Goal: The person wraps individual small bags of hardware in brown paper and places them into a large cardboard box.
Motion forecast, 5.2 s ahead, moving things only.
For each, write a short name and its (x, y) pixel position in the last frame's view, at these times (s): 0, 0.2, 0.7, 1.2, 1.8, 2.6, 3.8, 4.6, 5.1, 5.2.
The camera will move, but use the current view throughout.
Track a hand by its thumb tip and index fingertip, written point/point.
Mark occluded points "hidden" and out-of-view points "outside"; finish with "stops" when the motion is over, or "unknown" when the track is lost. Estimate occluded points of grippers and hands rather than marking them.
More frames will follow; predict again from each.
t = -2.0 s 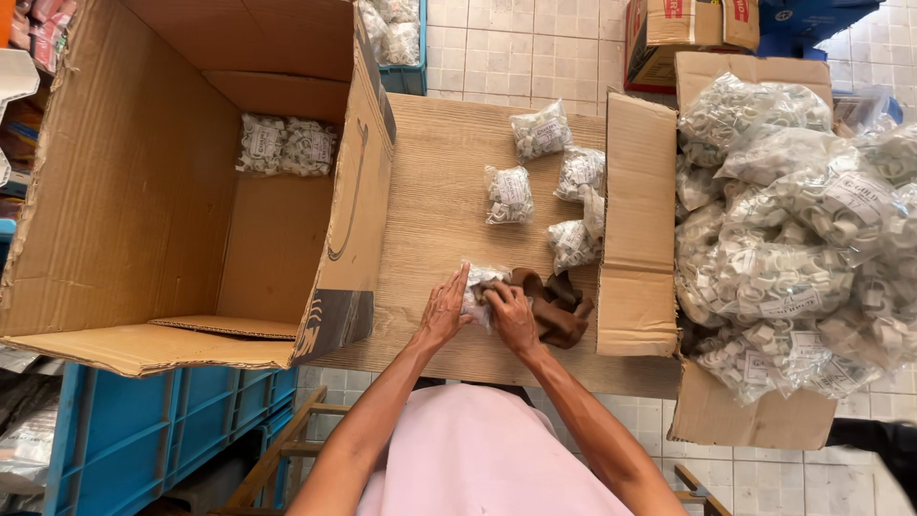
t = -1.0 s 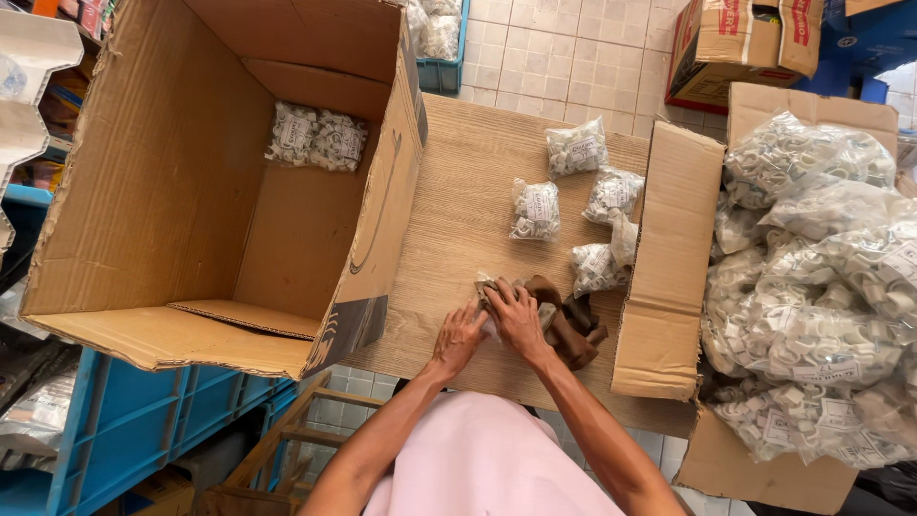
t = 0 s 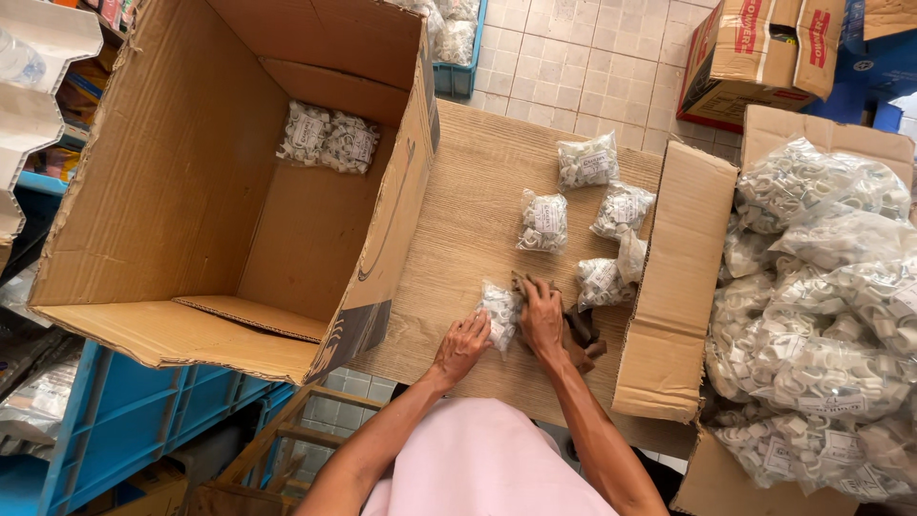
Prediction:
crumpled brown cloth: (573, 327) (571, 334) (569, 350) (582, 332) (586, 334) (577, 356) (555, 345) (560, 322) (574, 339) (563, 336)
left hand: (491, 344)/(491, 321) (492, 343)/(492, 321) (490, 344)/(491, 321) (488, 343)/(491, 320) (490, 343)/(493, 319) (481, 344)/(495, 313) (470, 316)/(465, 302) (485, 343)/(494, 316) (460, 356)/(467, 334) (484, 347)/(494, 316)
right hand: (527, 302)/(522, 283) (504, 325)/(503, 303) (509, 351)/(503, 332) (526, 298)/(522, 292) (539, 300)/(537, 298) (518, 344)/(512, 321) (489, 329)/(493, 305) (496, 297)/(488, 291) (521, 312)/(521, 296) (495, 307)/(492, 288)

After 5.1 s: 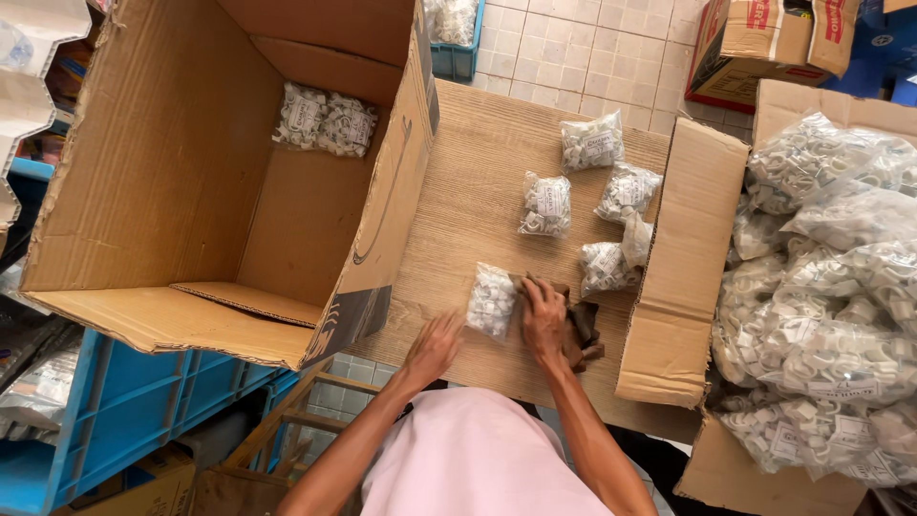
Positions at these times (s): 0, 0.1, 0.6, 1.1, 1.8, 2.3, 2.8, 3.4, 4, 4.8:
crumpled brown cloth: (576, 324) (566, 321) (565, 312) (569, 317) (561, 339) (565, 340) (567, 328) (561, 335) (554, 302) (558, 303)
left hand: (461, 341)/(468, 319) (485, 332)/(495, 301) (488, 331)/(500, 301) (485, 329)/(496, 288) (483, 325)/(495, 284) (478, 326)/(496, 285) (477, 326)/(496, 286) (478, 326)/(495, 286) (475, 320)/(497, 304) (475, 319)/(497, 304)
right hand: (523, 297)/(523, 280) (496, 292)/(493, 273) (518, 280)/(513, 272) (518, 291)/(522, 267) (500, 340)/(498, 321) (505, 346)/(496, 331) (514, 314)/(516, 286) (503, 331)/(500, 310) (496, 278)/(491, 270) (513, 289)/(510, 273)

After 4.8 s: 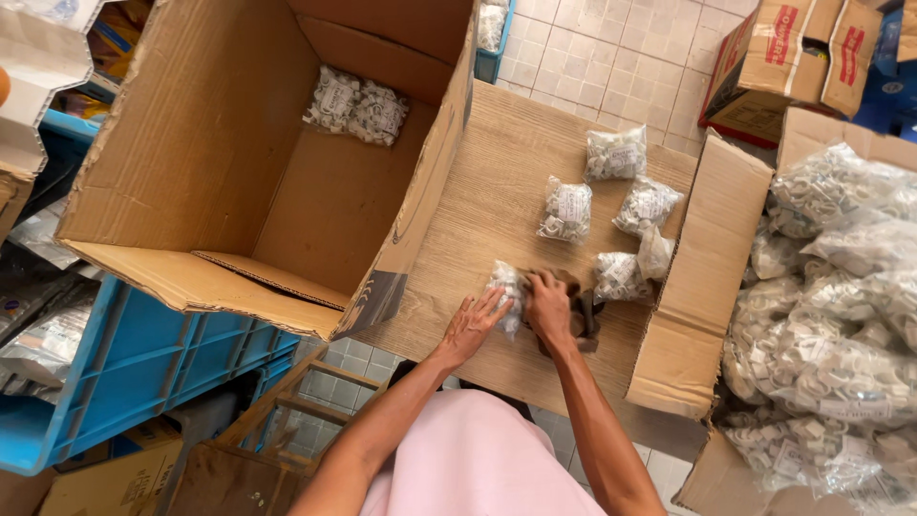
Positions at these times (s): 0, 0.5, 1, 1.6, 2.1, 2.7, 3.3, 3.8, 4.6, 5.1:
small clear bag of white clips: (506, 295) (507, 294) (511, 298) (504, 300) (506, 300) (505, 299) (509, 298) (517, 298) (537, 299) (313, 59)
crumpled brown cloth: (573, 310) (584, 318) (572, 331) (589, 339) (593, 332) (573, 312) (579, 322) stops
left hand: (489, 318)/(511, 305) (489, 319)/(508, 302) (503, 302)/(519, 287) (496, 308)/(491, 284) (492, 303)/(495, 279) (494, 317)/(494, 284) (500, 320)/(504, 294) (506, 302)/(485, 260) (512, 343)/(515, 281) (302, 80)/outside
right hand: (527, 292)/(526, 277) (539, 297)/(539, 283) (522, 339)/(522, 313) (541, 326)/(540, 308) (548, 325)/(549, 300) (517, 302)/(514, 286) (511, 336)/(510, 298) (528, 309)/(528, 289) (563, 303)/(567, 264) (307, 70)/(342, 62)

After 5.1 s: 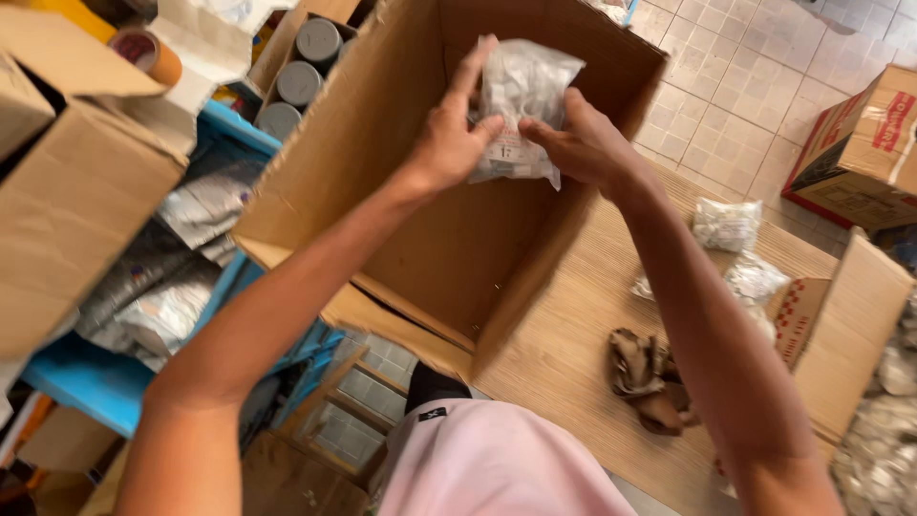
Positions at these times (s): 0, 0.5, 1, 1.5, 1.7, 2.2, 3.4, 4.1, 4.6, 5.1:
small clear bag of white clips: (521, 110) (534, 165) (533, 163) (539, 168) (539, 170) (540, 181) hidden hidden hidden hidden
small clear bag of white clips: (643, 288) (643, 288) (643, 288) (643, 288) (643, 288) (643, 288) (643, 288) (675, 285) (599, 340) (628, 351)
crumpled brown cloth: (649, 380) (649, 380) (649, 380) (649, 380) (649, 380) (649, 380) (649, 380) (649, 380) (678, 396) (679, 399)
left hand: (501, 126)/(492, 36) (515, 151)/(526, 118) (496, 161)/(489, 122) (494, 151)/(488, 117) (493, 149)/(489, 122) (495, 156)/(496, 126) (667, 402)/(684, 385) (640, 323)/(670, 291) (588, 355)/(623, 337) (634, 378)/(633, 334)
right hand: (520, 122)/(543, 115) (535, 178)/(551, 175) (516, 177)/(551, 173) (535, 199)/(538, 162) (543, 198)/(542, 166) (537, 190)/(543, 174) (662, 383)/(666, 368) (678, 300)/(685, 298) (619, 376)/(627, 356) (652, 388)/(662, 374)

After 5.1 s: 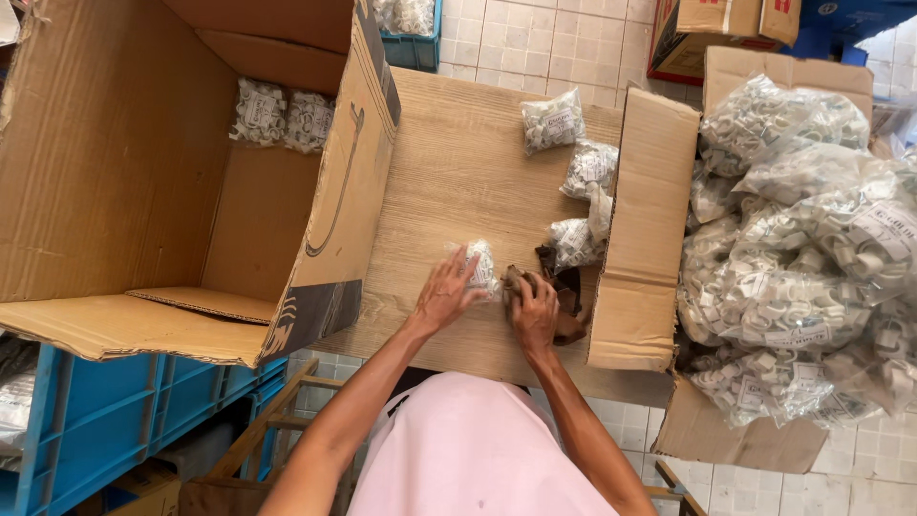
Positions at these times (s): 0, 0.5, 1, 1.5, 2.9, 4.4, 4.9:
crumpled brown cloth: (555, 297) (553, 298) (526, 285) (532, 287) (546, 287) (548, 291) (538, 297)
left hand: (489, 293)/(478, 254) (466, 279)/(469, 263) (464, 280)/(476, 257) (476, 288)/(476, 256) (478, 284)/(480, 250) (471, 284)/(479, 250) (466, 282)/(478, 252)
right hand: (517, 296)/(519, 280) (519, 301)/(532, 280) (475, 294)/(481, 267) (487, 295)/(485, 265) (500, 282)/(506, 253) (499, 290)/(504, 259) (486, 299)/(479, 273)

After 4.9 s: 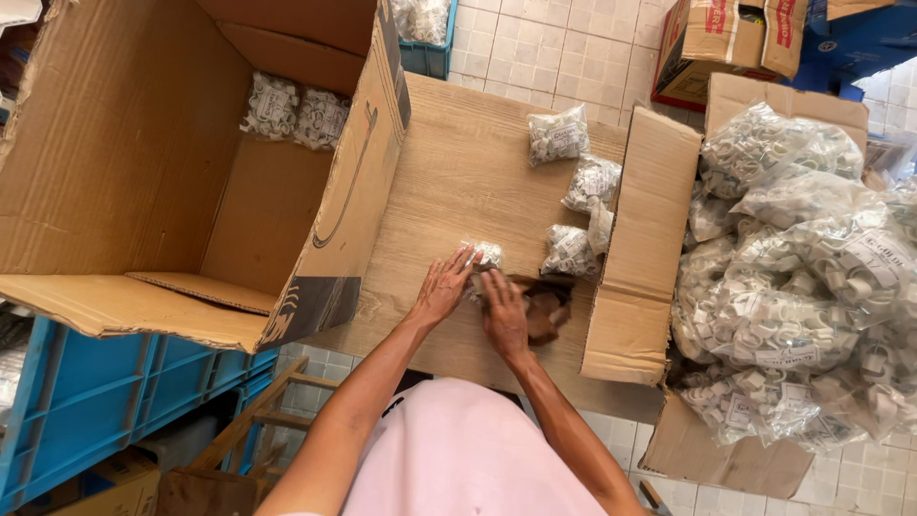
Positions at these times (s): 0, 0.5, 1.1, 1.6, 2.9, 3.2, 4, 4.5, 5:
crumpled brown cloth: (537, 304) (531, 298) (548, 300) (542, 299) (550, 301) (550, 302) (525, 300) (521, 295) (523, 292)
left hand: (468, 284)/(482, 255) (465, 284)/(484, 257) (471, 295)/(488, 262) (452, 295)/(478, 263) (447, 285)/(479, 266) (453, 275)/(481, 269) (459, 298)/(467, 259) stops
right hand: (486, 302)/(482, 276) (487, 302)/(486, 267) (503, 286)/(510, 259) (499, 308)/(494, 273) (506, 298)/(504, 261) (505, 299)/(500, 266) (473, 306)/(469, 273) (470, 303)/(466, 276) (473, 294)/(471, 268)

